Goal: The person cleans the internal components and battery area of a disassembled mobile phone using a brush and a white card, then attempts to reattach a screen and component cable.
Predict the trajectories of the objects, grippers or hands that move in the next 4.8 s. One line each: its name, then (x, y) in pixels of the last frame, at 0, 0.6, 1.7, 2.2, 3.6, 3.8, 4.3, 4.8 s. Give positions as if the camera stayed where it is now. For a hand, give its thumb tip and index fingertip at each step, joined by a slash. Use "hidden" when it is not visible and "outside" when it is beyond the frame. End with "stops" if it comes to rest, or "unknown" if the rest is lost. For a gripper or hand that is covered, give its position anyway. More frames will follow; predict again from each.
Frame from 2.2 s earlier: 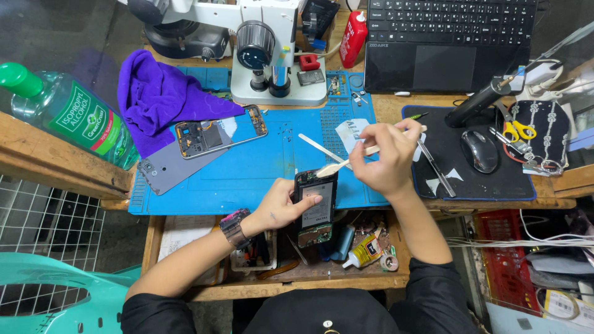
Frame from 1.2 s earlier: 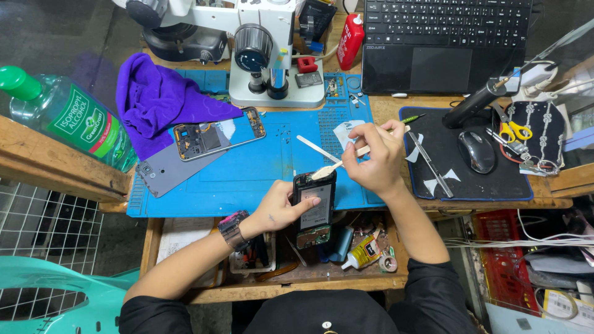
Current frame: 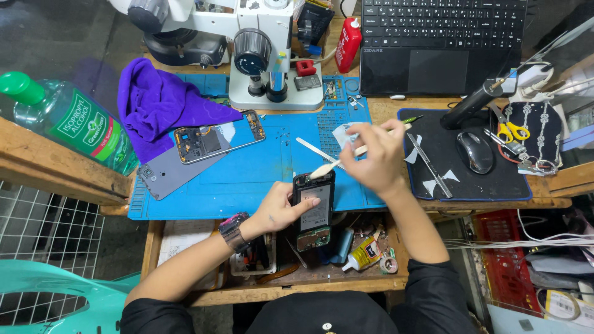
opened black smartphone with cracked screen: (314, 211) (311, 210) (311, 200) (311, 202) (313, 171) (320, 172) stops
cream toothbrush: (359, 150) (378, 145) (347, 159) (355, 159) (380, 151) stops
left hand: (318, 201)/(314, 201) (316, 202)/(316, 195) (311, 195)/(315, 186) (311, 201)/(312, 198) (323, 203)/(345, 190) (329, 205)/(350, 193) (335, 202)/(354, 191) (333, 199)/(351, 190)
right hand: (349, 143)/(349, 135) (371, 130)/(376, 123) (334, 152)/(339, 143) (348, 150)/(357, 140) (535, 181)/(536, 182) outside outside (592, 232)/outside

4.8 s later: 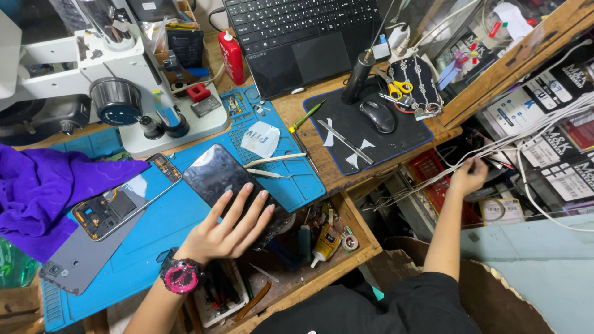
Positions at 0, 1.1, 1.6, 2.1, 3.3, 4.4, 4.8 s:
opened black smartphone with cracked screen: (236, 196) (237, 193) (234, 195) (238, 196) (233, 205) (228, 205) (225, 200)
black cable with green connector: hidden hidden hidden hidden (320, 227) (280, 218) (280, 214)
left hand: (257, 216)/(269, 201) (257, 217)/(270, 202) (255, 218)/(269, 204) (257, 222)/(274, 207) (256, 214)/(262, 195) (255, 215)/(261, 193) (255, 214)/(259, 189)
right hand: (475, 147)/(485, 145) (498, 147)/(492, 146) (557, 154)/(559, 159) outside (325, 220)/(327, 218) (291, 215)/(284, 214) (283, 212)/(282, 209)

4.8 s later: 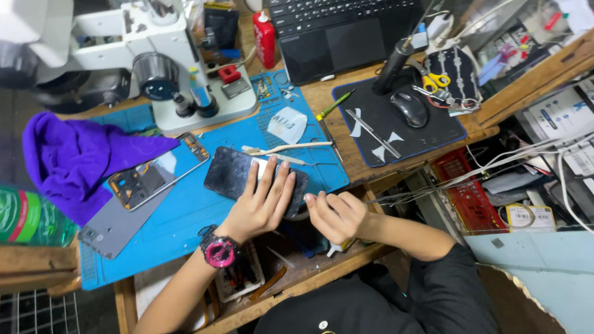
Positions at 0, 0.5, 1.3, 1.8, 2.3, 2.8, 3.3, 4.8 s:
right hand: (312, 196)/(311, 193) (315, 199)/(311, 196) (316, 201)/(309, 196) (313, 201)/(304, 193) (314, 202)/(304, 193) (312, 199)/(316, 192) (308, 197)/(312, 194) (308, 209)/(310, 200)

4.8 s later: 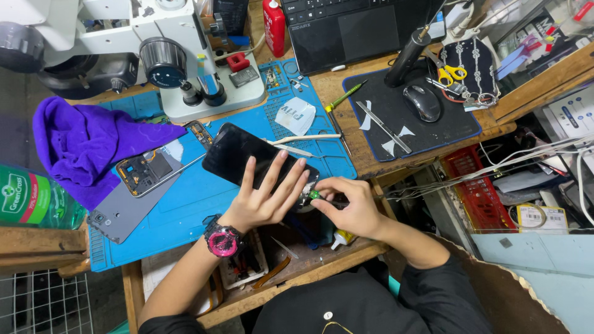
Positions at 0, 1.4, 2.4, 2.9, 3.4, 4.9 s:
opened black smartphone with cracked screen: (260, 167) (266, 169) (262, 179) (249, 170) (249, 167) (230, 157)
black cable with green connector: (314, 195) hidden hidden (314, 194) (313, 197) (280, 183)
left hand: (294, 185)/(303, 168) (309, 197)/(317, 179) (293, 203)/(289, 184) (284, 194)/(280, 183) (283, 196)/(278, 181) (241, 170)/(251, 155)
right hand: (315, 201)/(317, 191) (314, 206)/(309, 200) (314, 206)/(311, 201) (318, 196)/(315, 196) (317, 200)/(314, 199) (282, 187)/(279, 193)

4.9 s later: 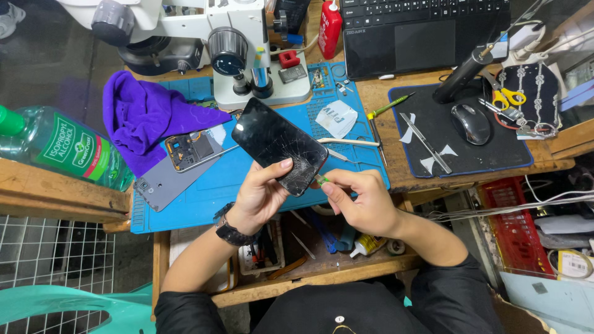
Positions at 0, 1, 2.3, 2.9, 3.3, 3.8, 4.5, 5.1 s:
opened black smartphone with cracked screen: (279, 147) (271, 146) (275, 162) (268, 183) (270, 190) (290, 227) (291, 233) (292, 236)
black cable with green connector: (322, 181) (331, 188) (339, 195) (344, 196) (355, 201) (344, 187) (351, 200) (356, 204)
left hand: (288, 161)/(299, 149) (298, 174)/(297, 155) (308, 193)/(306, 175) (304, 202)/(303, 184) (304, 209)/(303, 176) (304, 232)/(316, 222) (316, 241)/(319, 234) (316, 246)/(320, 240)
right hand: (324, 185)/(319, 191) (334, 192)/(330, 198) (335, 203)/(338, 201) (334, 203)/(337, 193) (334, 206)/(339, 198) (346, 190)/(346, 184) (349, 200)/(355, 201) (352, 208)/(350, 215)

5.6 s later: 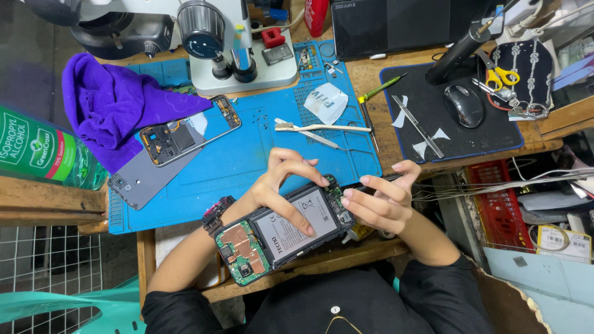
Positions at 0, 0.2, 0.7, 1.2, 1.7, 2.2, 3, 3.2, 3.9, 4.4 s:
opened black smartphone with cracked screen: (283, 229) (284, 228) (285, 213) (286, 216) (288, 215) (291, 213) (295, 212) (296, 212) (280, 218) (276, 209)
black cable with green connector: (348, 190) (345, 191) (330, 172) (324, 174) (325, 173) (333, 168) (347, 164) (349, 164) (346, 174) (342, 174)
left hand: (307, 239)/(314, 232) (304, 237)/(312, 232) (300, 212)/(305, 210) (305, 201)/(309, 200) (307, 203)/(311, 196) (306, 195)/(307, 192) (314, 205)/(318, 192) (315, 208)/(316, 193) (301, 222)/(311, 212) (298, 219)/(305, 206)
right hand: (348, 200)/(344, 202) (348, 195)/(346, 198) (315, 218)/(309, 209) (292, 230)/(265, 220) (300, 233)/(269, 214) (300, 228)/(277, 207) (305, 224)/(283, 209) (303, 223)/(284, 207) (360, 169)/(361, 164) (356, 167)/(355, 167)

